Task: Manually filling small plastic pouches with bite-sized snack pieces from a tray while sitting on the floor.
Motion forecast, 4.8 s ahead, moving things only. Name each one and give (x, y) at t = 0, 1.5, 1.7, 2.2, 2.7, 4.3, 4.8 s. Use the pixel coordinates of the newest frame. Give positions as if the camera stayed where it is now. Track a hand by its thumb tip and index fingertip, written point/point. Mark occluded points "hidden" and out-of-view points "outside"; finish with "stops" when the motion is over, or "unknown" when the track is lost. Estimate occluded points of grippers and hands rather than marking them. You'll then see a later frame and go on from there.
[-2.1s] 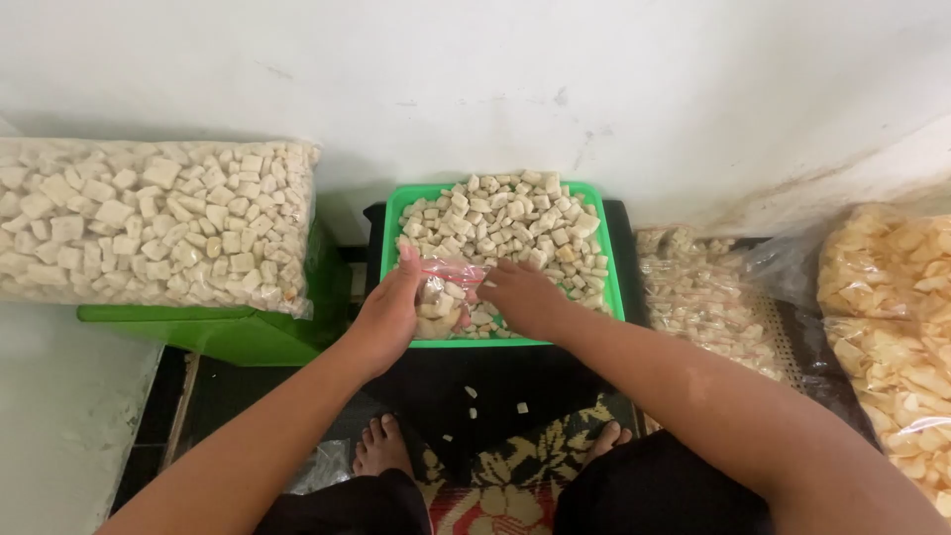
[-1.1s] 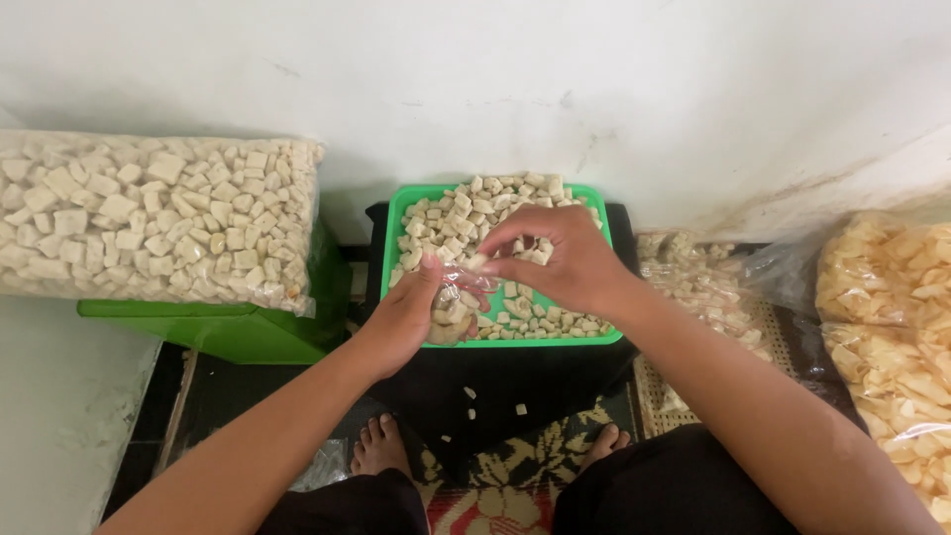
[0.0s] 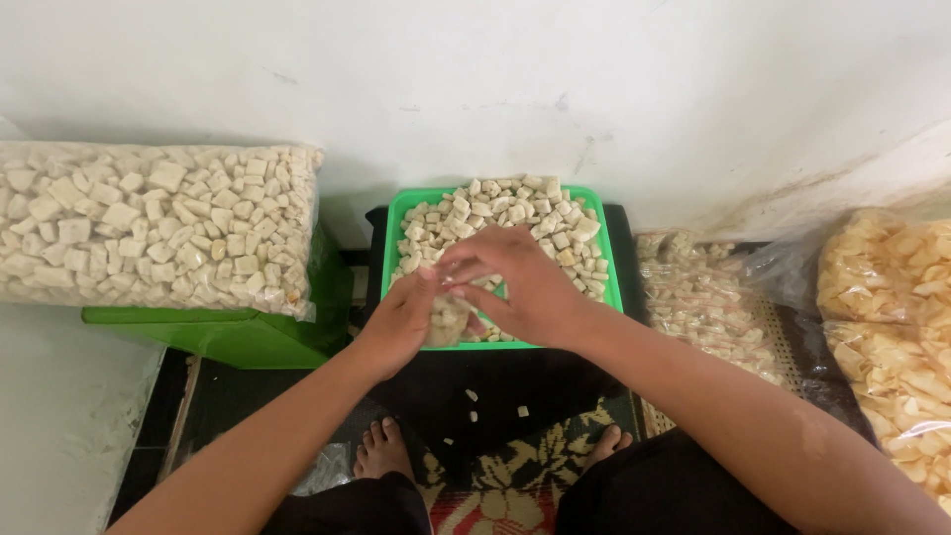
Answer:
small clear zip pouch: (449, 309) (478, 283) (507, 281) (795, 282) (827, 416) (744, 264) hidden
left hand: (450, 251)/(488, 288) (477, 271)/(475, 261) (500, 265)/(499, 253) (712, 455)/(715, 394) (611, 430)/(626, 436) unknown
right hand: (454, 291)/(432, 268) (492, 267)/(497, 269) (515, 263)/(521, 262) (833, 275)/(840, 277) (849, 425)/(840, 420) (744, 263)/(734, 262) (594, 450)/(593, 423)

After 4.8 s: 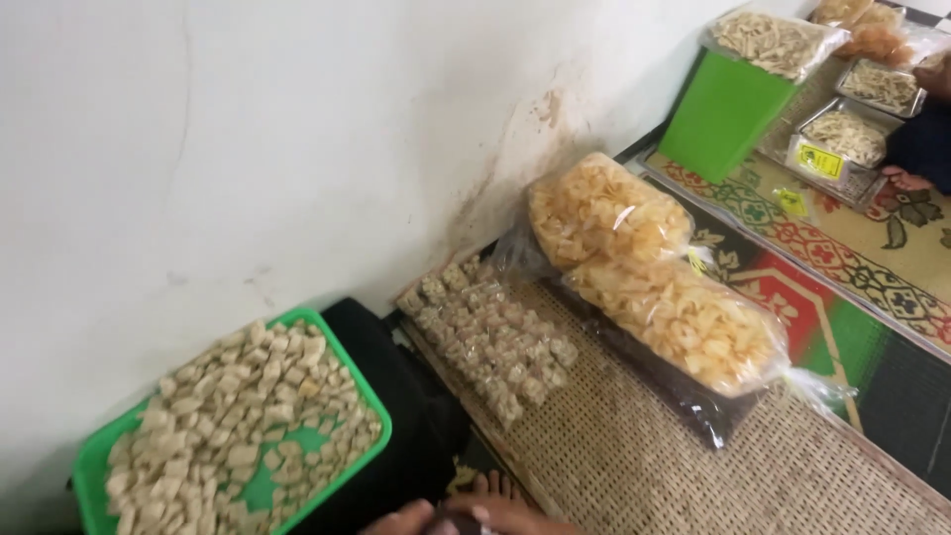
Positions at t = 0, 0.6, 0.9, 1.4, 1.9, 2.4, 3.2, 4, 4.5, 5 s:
small clear zip pouch: hidden hidden hidden hidden hidden hidden outside outside (183, 460) (228, 482)
left hand: (450, 526)/(438, 502) outside outside outside outside outside outside outside (153, 471)/(95, 460) (224, 468)/(246, 490)
right hand: (460, 522)/(455, 488) outside outside outside outside outside outside outside (194, 466)/(202, 455) (225, 486)/(227, 492)

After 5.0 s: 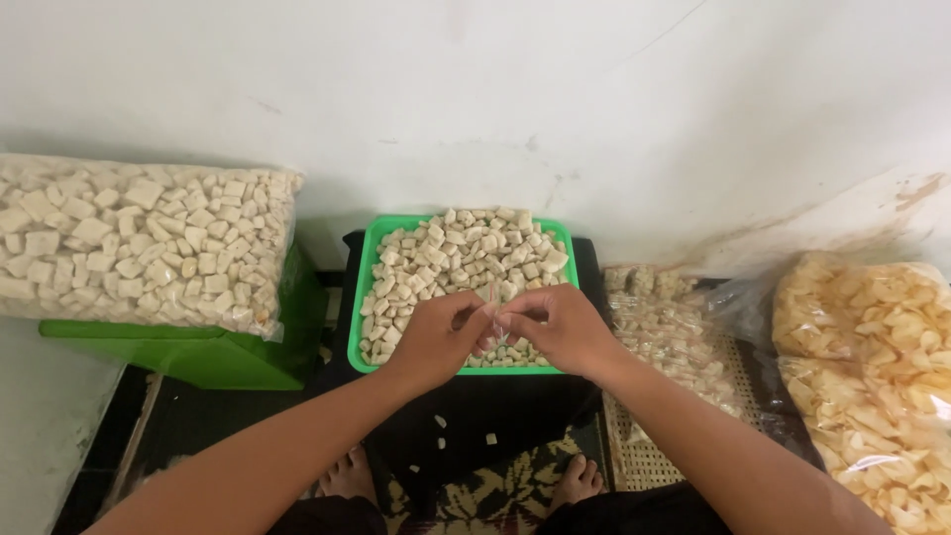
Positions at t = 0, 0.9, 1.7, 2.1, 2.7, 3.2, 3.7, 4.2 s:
small clear zip pouch: (495, 315) (485, 310) (488, 305) (486, 322) (483, 327) (468, 324) (457, 382) (469, 336)
left hand: (496, 304)/(492, 330) (485, 308)/(483, 334) (478, 307)/(471, 330) (483, 323)/(465, 336) (478, 315)/(472, 305) (488, 332)/(464, 269) (502, 360)/(490, 333) (485, 349)/(485, 376)
right hand: (501, 317)/(492, 321) (481, 318)/(482, 325) (511, 301)/(512, 313) (505, 324)/(479, 317) (503, 334)/(497, 328) (477, 345)/(485, 341) (468, 387)/(467, 364) (474, 338)/(479, 334)

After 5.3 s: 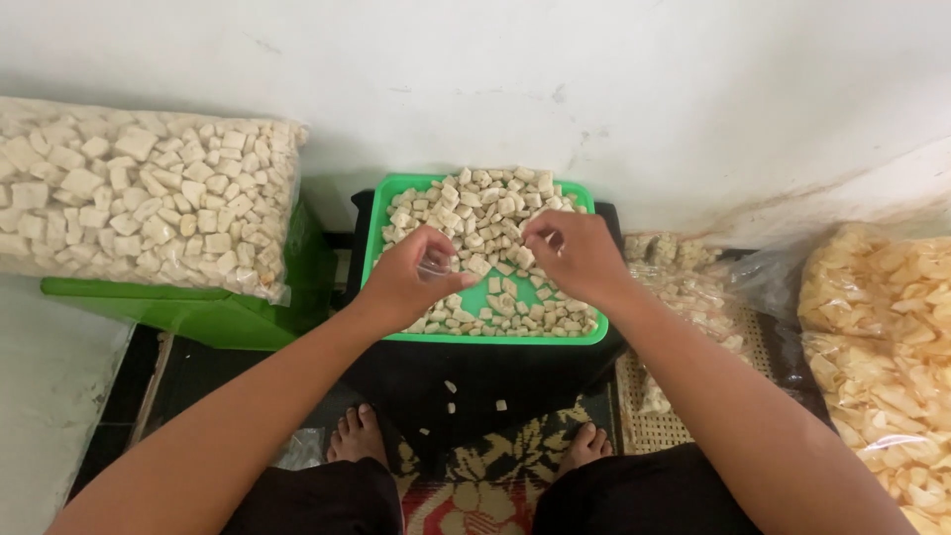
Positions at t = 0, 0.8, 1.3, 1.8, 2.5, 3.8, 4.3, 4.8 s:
small clear zip pouch: (434, 272) (443, 276) (452, 295) (444, 282) (442, 295) (457, 309) (450, 319) (459, 299)
left hand: (474, 283)/(453, 256) (479, 300)/(457, 265) (493, 310)/(476, 279) (481, 302)/(462, 270) (473, 274)/(474, 265) (476, 254)/(500, 270) (477, 263)/(492, 275) (495, 294)/(493, 298)
right hand: (529, 245)/(522, 238) (485, 266)/(484, 239) (468, 288)/(442, 282) (545, 298)/(537, 303) (513, 247)/(504, 217) (474, 311)/(468, 297) (453, 352)/(475, 338) (474, 288)/(476, 281)

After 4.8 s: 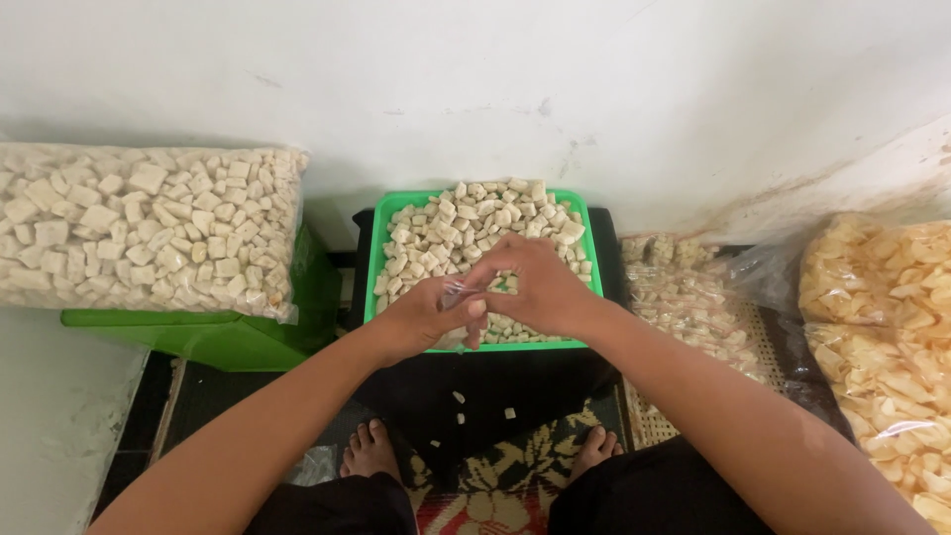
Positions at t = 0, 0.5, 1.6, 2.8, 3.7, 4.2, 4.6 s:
left hand: (491, 303)/(490, 308) (429, 251)/(468, 297) (420, 244)/(471, 297) (434, 256)/(482, 297) (435, 257)/(480, 296) (466, 265)/(498, 310) (469, 267)/(495, 306)
right hand: (470, 299)/(472, 292) (579, 299)/(571, 296) (540, 307)/(517, 290) (486, 266)/(483, 242) (511, 257)/(511, 243) (466, 286)/(472, 274) (466, 296)/(464, 294)

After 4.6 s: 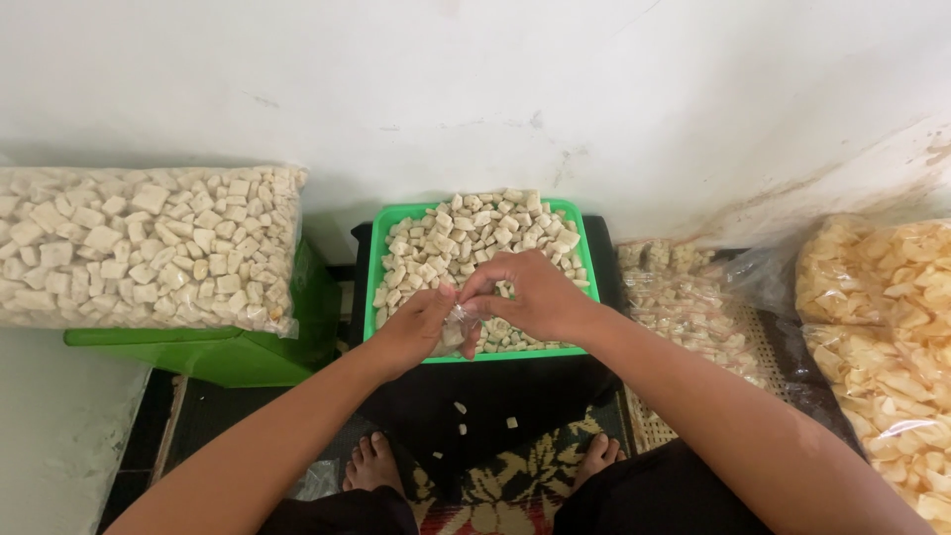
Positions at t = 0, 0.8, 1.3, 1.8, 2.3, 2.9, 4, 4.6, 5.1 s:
small clear zip pouch: (456, 325) (448, 330) (457, 331) (445, 299) (431, 299) (439, 304) (452, 325) (453, 327) (448, 314)
left hand: (465, 276)/(492, 314) (467, 269)/(481, 313) (475, 270)/(499, 322) (429, 256)/(478, 301) (392, 247)/(457, 291) (411, 253)/(468, 296) (449, 256)/(485, 292) (452, 262)/(489, 299) (438, 264)/(482, 305)
right hand: (463, 305)/(461, 303) (448, 352)/(448, 332) (451, 322)/(457, 314) (474, 266)/(472, 257) (512, 332)/(509, 319) (519, 339)/(515, 331) (463, 333)/(452, 308) (460, 329)/(475, 324) (479, 257)/(479, 267)

